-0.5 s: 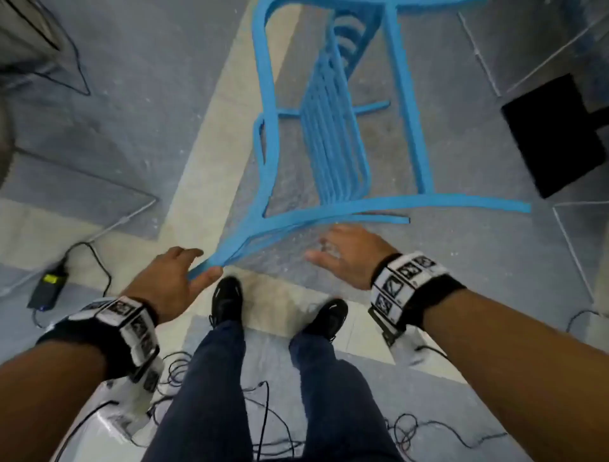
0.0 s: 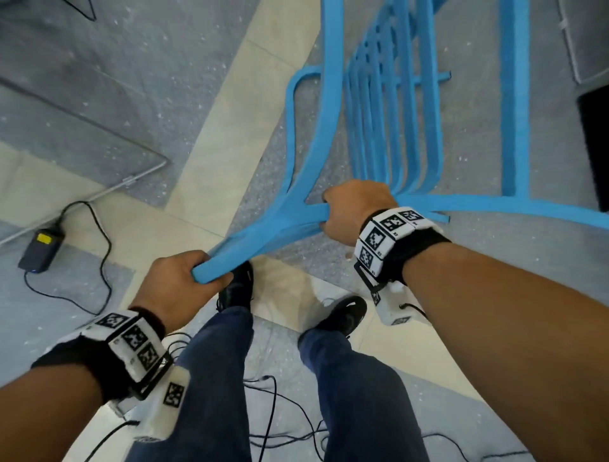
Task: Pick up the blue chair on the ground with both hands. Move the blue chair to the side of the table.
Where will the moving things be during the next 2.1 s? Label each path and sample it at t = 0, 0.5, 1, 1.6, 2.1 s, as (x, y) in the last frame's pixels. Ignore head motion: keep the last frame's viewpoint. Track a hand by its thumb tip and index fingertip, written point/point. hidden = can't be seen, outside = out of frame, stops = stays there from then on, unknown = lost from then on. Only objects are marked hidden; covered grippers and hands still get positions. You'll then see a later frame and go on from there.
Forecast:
blue slatted plastic armchair: (388, 129) (511, 46) outside outside outside
left hand: (230, 276)/(218, 278) (274, 206)/(251, 206) outside outside outside
right hand: (326, 215)/(328, 210) (396, 155)/(404, 142) outside outside outside

